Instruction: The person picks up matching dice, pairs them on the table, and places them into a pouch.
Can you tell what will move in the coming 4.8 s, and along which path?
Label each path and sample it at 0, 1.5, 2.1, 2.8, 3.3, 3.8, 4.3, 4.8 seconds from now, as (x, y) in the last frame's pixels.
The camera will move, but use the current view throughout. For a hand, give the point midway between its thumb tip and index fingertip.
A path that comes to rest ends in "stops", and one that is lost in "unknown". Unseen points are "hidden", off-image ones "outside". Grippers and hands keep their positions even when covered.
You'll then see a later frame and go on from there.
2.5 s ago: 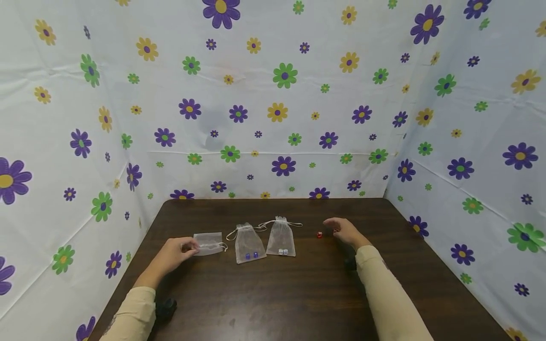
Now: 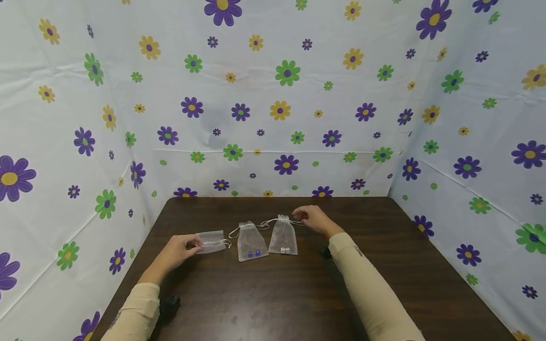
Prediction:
left hand: (199, 251) (210, 249) stops
right hand: (298, 219) (210, 234) (217, 230) (289, 219) (319, 227) (322, 233) (323, 232) (316, 227)

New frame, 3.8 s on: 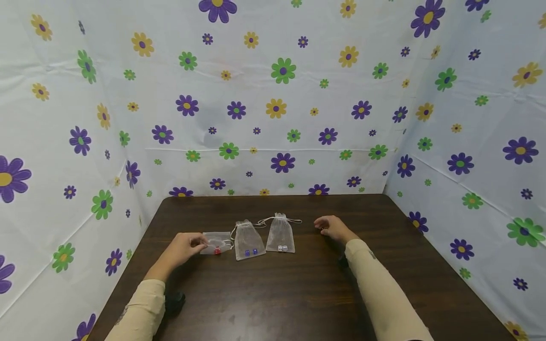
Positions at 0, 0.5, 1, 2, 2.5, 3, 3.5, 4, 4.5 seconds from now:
left hand: (204, 248) (205, 248) (205, 248) (207, 248) (206, 247) (206, 246) (203, 243) (197, 231) (193, 226)
right hand: (319, 230) (320, 230) (313, 225) (238, 218) (213, 230) (212, 233) (215, 240) (213, 226) (218, 226)

